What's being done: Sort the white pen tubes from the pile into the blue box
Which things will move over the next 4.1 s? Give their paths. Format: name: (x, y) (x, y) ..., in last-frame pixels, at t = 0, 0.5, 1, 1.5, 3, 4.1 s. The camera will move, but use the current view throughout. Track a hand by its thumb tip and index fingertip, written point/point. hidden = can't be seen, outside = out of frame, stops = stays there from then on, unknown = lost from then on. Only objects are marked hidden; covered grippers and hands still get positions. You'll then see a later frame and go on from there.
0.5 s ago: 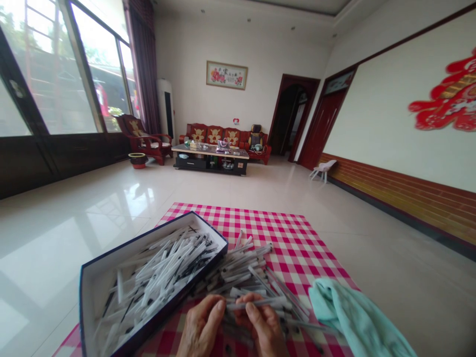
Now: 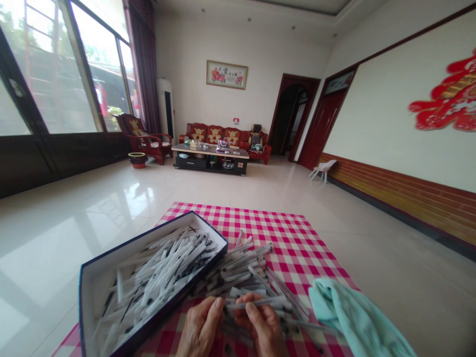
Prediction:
white pen tube: (255, 302) (255, 303) (256, 302) (255, 303) (231, 315) (250, 306)
left hand: (223, 300)/(223, 321) (221, 300)/(216, 325) (172, 274)/(173, 264) (226, 309)/(230, 308) (224, 302)/(227, 301) (230, 318)/(235, 321)

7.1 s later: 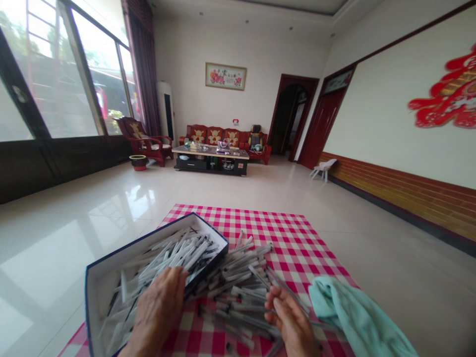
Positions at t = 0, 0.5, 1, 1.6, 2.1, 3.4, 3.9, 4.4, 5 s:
left hand: (185, 275)/(184, 278) (223, 314)/(227, 317) (237, 318)/(241, 323) (230, 301)/(234, 300) (231, 313)/(237, 316) (227, 306)/(227, 324) (227, 305)/(227, 322) stops

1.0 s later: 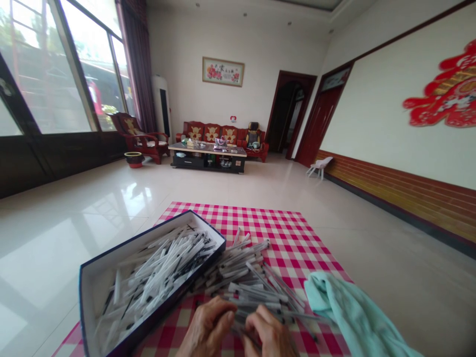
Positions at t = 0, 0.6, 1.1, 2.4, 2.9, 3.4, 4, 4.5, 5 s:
left hand: (234, 314)/(238, 318) (227, 297)/(231, 296) (228, 309)/(234, 311) (225, 302)/(224, 320) (224, 301)/(224, 318) (225, 303)/(226, 317) (222, 301)/(224, 316) (223, 301)/(220, 321) (188, 278)/(187, 272)
right hand: (256, 337)/(247, 336) (239, 301)/(234, 290) (248, 295)/(241, 298) stops

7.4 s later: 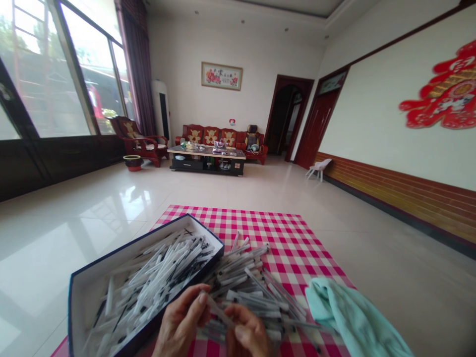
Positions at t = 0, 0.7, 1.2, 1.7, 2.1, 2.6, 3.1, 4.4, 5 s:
white pen tube: (222, 313) (253, 305) (283, 301) (247, 310) hidden hidden hidden hidden hidden
left hand: (207, 296)/(211, 291) (231, 325)/(232, 326) unknown
right hand: (245, 317)/(230, 311) (250, 302)/(240, 314) (284, 286)/(275, 294) (244, 314)/(231, 308) (253, 301)/(248, 294) (239, 316)/(228, 311) (236, 322)/(229, 316) (239, 310)/(234, 309) (239, 310)/(234, 309)

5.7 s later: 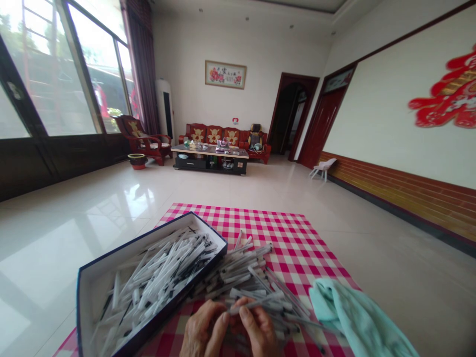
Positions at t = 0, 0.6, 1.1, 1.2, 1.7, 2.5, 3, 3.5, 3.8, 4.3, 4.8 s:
white pen tube: (255, 303) (255, 303) (256, 302) (256, 303) (256, 303) (266, 299) (265, 298) (257, 301) (252, 305) (240, 300) (259, 301)
left hand: (226, 316)/(228, 322) (227, 315)/(228, 317) (226, 316)/(228, 319) (227, 318)/(228, 321) (225, 315)/(227, 317) (218, 307)/(220, 308) (178, 279)/(179, 268) (230, 316)/(232, 305) (231, 317)/(234, 311) (206, 298)/(208, 296) (174, 277)/(173, 274)
right hand: (244, 307)/(238, 306) (244, 308)/(238, 305) (244, 308)/(238, 306) (244, 308)/(238, 307) (244, 309)/(238, 306) (256, 299)/(255, 293) (255, 301)/(253, 293) (254, 303)/(251, 295) (252, 306)/(249, 297) (259, 302)/(256, 292) (256, 304)/(253, 293)

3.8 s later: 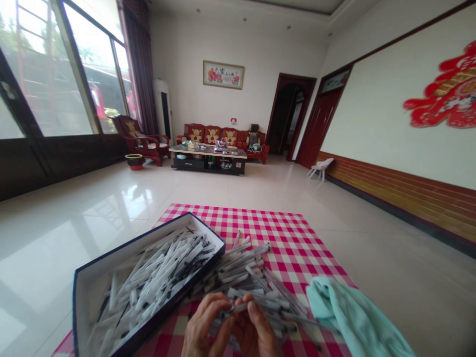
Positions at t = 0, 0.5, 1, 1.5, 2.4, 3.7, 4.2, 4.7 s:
white pen tube: (249, 304) (238, 299) (256, 300) (256, 300) (253, 306) hidden (257, 301) (250, 294)
left hand: (229, 316)/(232, 310) (204, 297)/(206, 296) (171, 277)/(170, 274) (175, 281)/(176, 277) (227, 317)/(231, 317) (230, 318)/(235, 318) (232, 321)/(235, 315) (232, 321)/(233, 316)
right hand: (250, 305)/(247, 296) (257, 301)/(254, 291) (254, 303)/(250, 292) (252, 302)/(250, 294) (244, 313)/(236, 304) unknown

